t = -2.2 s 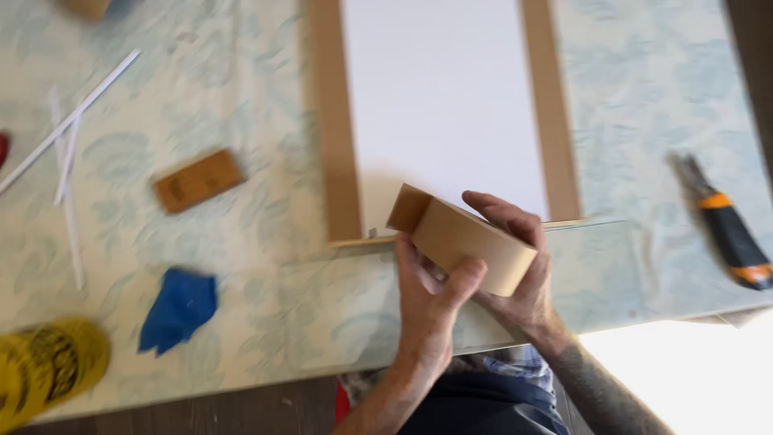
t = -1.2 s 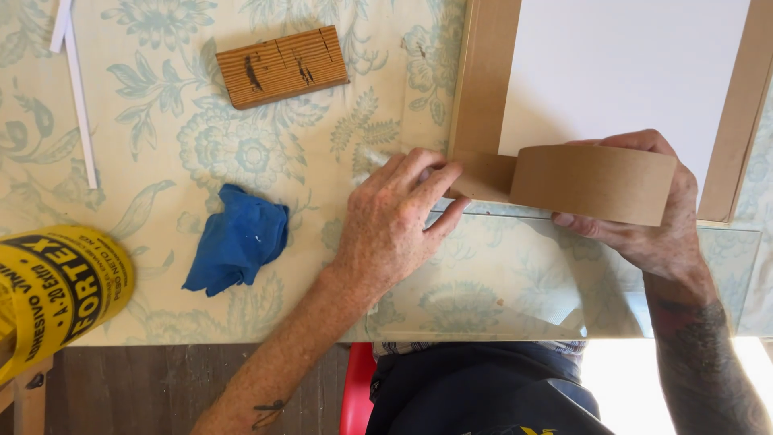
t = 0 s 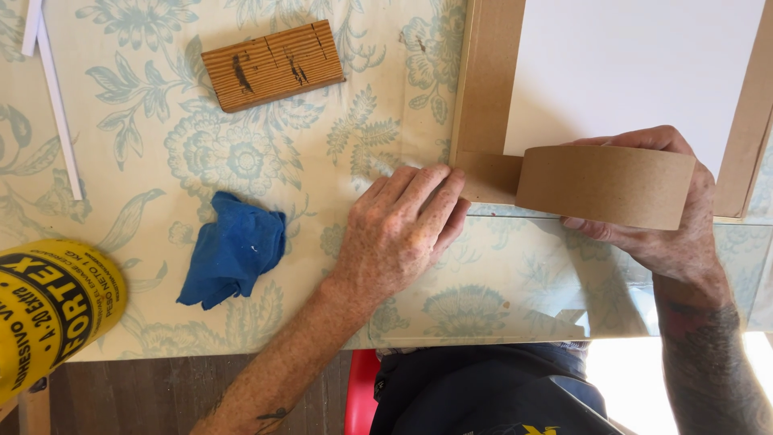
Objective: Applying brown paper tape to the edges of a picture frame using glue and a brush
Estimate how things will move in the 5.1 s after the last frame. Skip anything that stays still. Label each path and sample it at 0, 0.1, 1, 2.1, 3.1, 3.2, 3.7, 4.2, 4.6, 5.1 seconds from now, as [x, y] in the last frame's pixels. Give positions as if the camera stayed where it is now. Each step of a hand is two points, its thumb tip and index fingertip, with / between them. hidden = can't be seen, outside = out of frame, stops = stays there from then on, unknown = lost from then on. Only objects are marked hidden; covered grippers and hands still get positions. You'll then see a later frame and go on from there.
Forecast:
roll of brown paper tape: [604, 186] [604, 187] [603, 180] outside outside outside outside outside outside outside
strip of brown paper tape: hidden hidden hidden [619, 200] [628, 200] [629, 200] [609, 200] [581, 199] [675, 222] [628, 295]
left hand: [461, 190]/[457, 177] [461, 190]/[457, 177] [454, 197]/[450, 187] [479, 200]/[481, 194] [465, 199]/[467, 196] [466, 199]/[469, 196] [462, 204]/[462, 196] [459, 191]/[456, 196] [732, 237]/outside outside/[763, 242]
right hand: [571, 231]/[614, 150] [571, 231]/[613, 149] [569, 227]/[613, 147] outside outside outside outside outside outside outside

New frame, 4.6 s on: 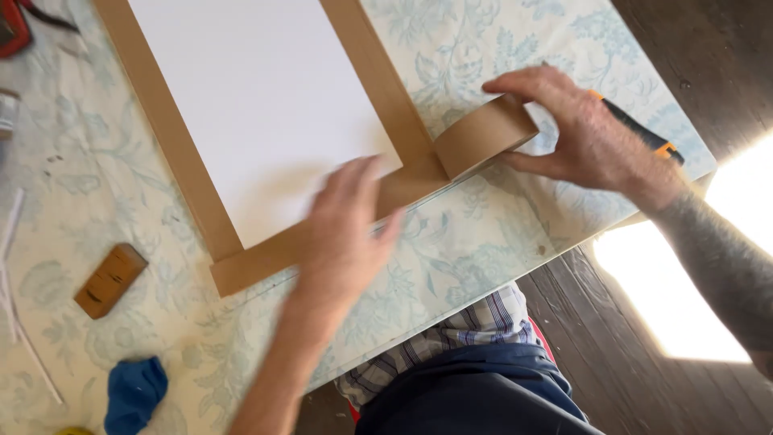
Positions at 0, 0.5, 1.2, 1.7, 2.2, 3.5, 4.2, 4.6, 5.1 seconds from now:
roll of brown paper tape: [486, 137] [528, 108] [501, 54] [537, 36] stops
strip of brown paper tape: [296, 245] [310, 306] [600, 304] [581, 259] [534, 224] [524, 206] [528, 224] [525, 228] [519, 244]
left hand: [401, 209]/[383, 157] [464, 176]/[460, 185] [599, 335]/[592, 335] [598, 200]/[581, 194] [574, 107]/[553, 80] [533, 97]/[524, 84] [547, 108]/[541, 91] [543, 117]/[540, 99] [549, 129]/[545, 112]
right hand: [500, 162]/[489, 85] [544, 120]/[563, 48] [522, 46]/outside [617, 188]/[615, 144] [589, 102]/[585, 72] [574, 86]/[578, 94] [562, 75]/[555, 80] [578, 80]/[561, 83] [610, 112]/[601, 101]

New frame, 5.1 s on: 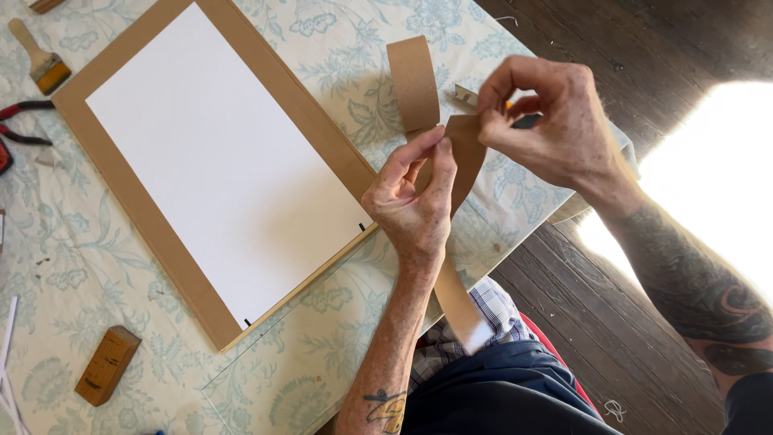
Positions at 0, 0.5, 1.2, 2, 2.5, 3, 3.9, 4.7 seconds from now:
strip of brown paper tape: [449, 248] [457, 224] [450, 239] [447, 240] [438, 253] [451, 260] [445, 265] [449, 234]
black and orange utility knife: [519, 117] [519, 117] [519, 117] [519, 117] [519, 117] [519, 117] [519, 117] [567, 169]
left hand: [446, 146]/[439, 133] [434, 140]/[426, 128] [450, 124]/[446, 123] [432, 128]/[433, 128] [425, 146]/[425, 144] [444, 149]/[451, 144] [425, 168]/[429, 158] [416, 155]/[404, 134]
right hand: [495, 121]/[483, 115] [468, 117]/[468, 108] [457, 124]/[460, 122] [462, 123]/[464, 124] [504, 125]/[491, 127] [460, 148]/[461, 145] [485, 147]/[481, 149] [555, 182]/[543, 159]

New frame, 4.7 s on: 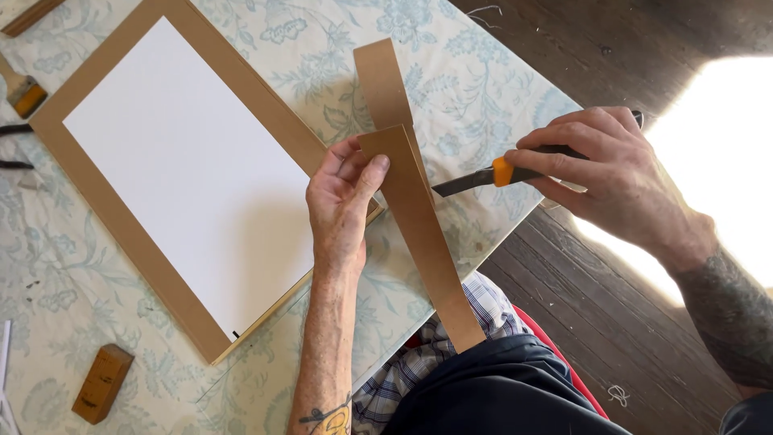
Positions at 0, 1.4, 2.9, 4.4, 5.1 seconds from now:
roll of brown paper tape: [383, 83] [383, 83] [383, 83] [383, 83] [380, 102]
strip of brown paper tape: [423, 238] [421, 249] [402, 258] [413, 237] [350, 154]
black and orange utility knife: [537, 164] [517, 112] [522, 118] [517, 129] [505, 149]
left hand: [382, 161]/[371, 138] [419, 170]/[411, 149] [420, 171]/[416, 155] [396, 152]/[393, 125] [323, 49]/[308, 85]
right hand: [528, 178]/[513, 156] [490, 133]/[474, 111] [494, 138]/[481, 116] [501, 147]/[501, 107] [407, 24]/[365, 25]

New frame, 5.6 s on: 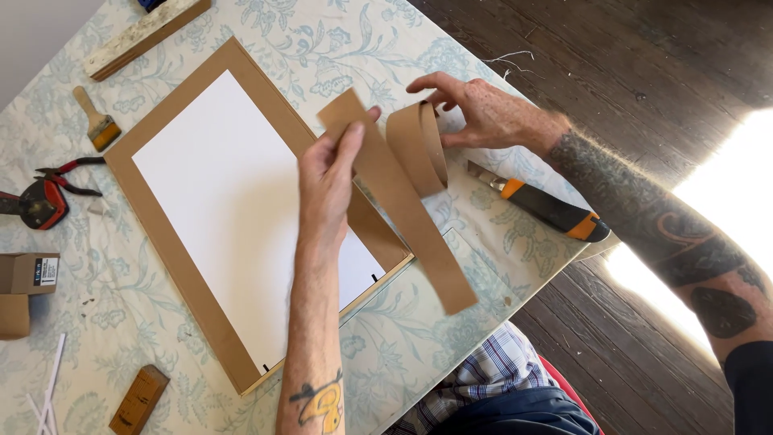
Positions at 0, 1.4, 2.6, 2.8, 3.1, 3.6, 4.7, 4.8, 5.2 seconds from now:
roll of brown paper tape: [418, 147] [400, 104] [383, 116] stops
strip of brown paper tape: [402, 202] [402, 179] [356, 176] [308, 287] [335, 378] [386, 400] outside outside outside
left hand: [358, 123]/[380, 114] [339, 103]/[367, 100] [271, 135]/[294, 112] [193, 296]/[217, 255] outside/[228, 432] outside outside outside [278, 427]/[272, 411]
right hand: [430, 144]/[411, 90] [390, 88]/[424, 85] [406, 133]/[410, 129] [395, 276]/[366, 262] [373, 348]/[365, 345] [380, 359]/[370, 342] [303, 413]/[285, 406] outside/[280, 423] outside/[327, 412]

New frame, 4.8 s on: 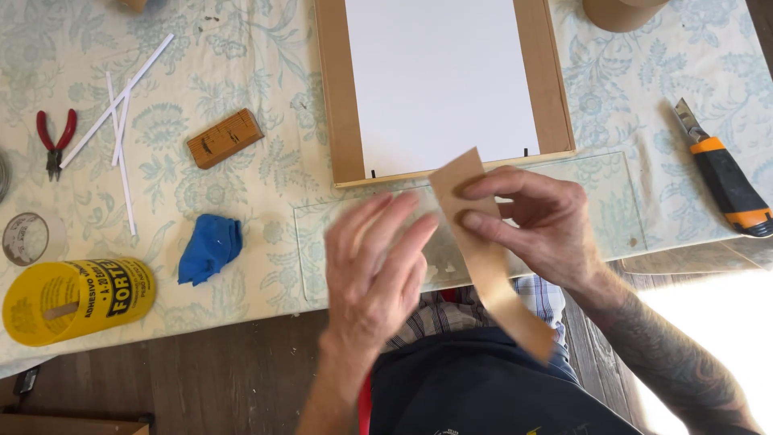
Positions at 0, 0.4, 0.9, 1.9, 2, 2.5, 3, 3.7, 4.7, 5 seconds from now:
strip of brown paper tape: [487, 263] [482, 252] [469, 221] [450, 226] [450, 226] [450, 226] [450, 226] [450, 226] [450, 226] [464, 223]
yellow plastic glue tub: [77, 300] [77, 300] [77, 300] [61, 304] [53, 305] [114, 315] [150, 261] [198, 279] [181, 268] [181, 268]
foam brush with wooden handle: [60, 311] [60, 311] [60, 311] [86, 305] [88, 305] [105, 305] [147, 264] [187, 271] [436, 189] [414, 226]
left hand: [418, 228]/[427, 217] [444, 204]/[443, 189] [325, 219]/[340, 213] [131, 289]/[18, 351] [118, 284]/[10, 340] [174, 287]/[60, 342] [202, 253]/[97, 285] [239, 274]/[163, 289] [238, 300]/[201, 329] [352, 249]/[344, 238]
right hand: [468, 226]/[466, 196] [492, 240]/[499, 216] [583, 220]/[571, 201] [122, 284]/[130, 262] [67, 324]/[42, 298] [86, 323]/[88, 304] [139, 272]/[138, 259] [183, 286]/[190, 259] [483, 159]/[466, 167] [421, 224]/[413, 222]

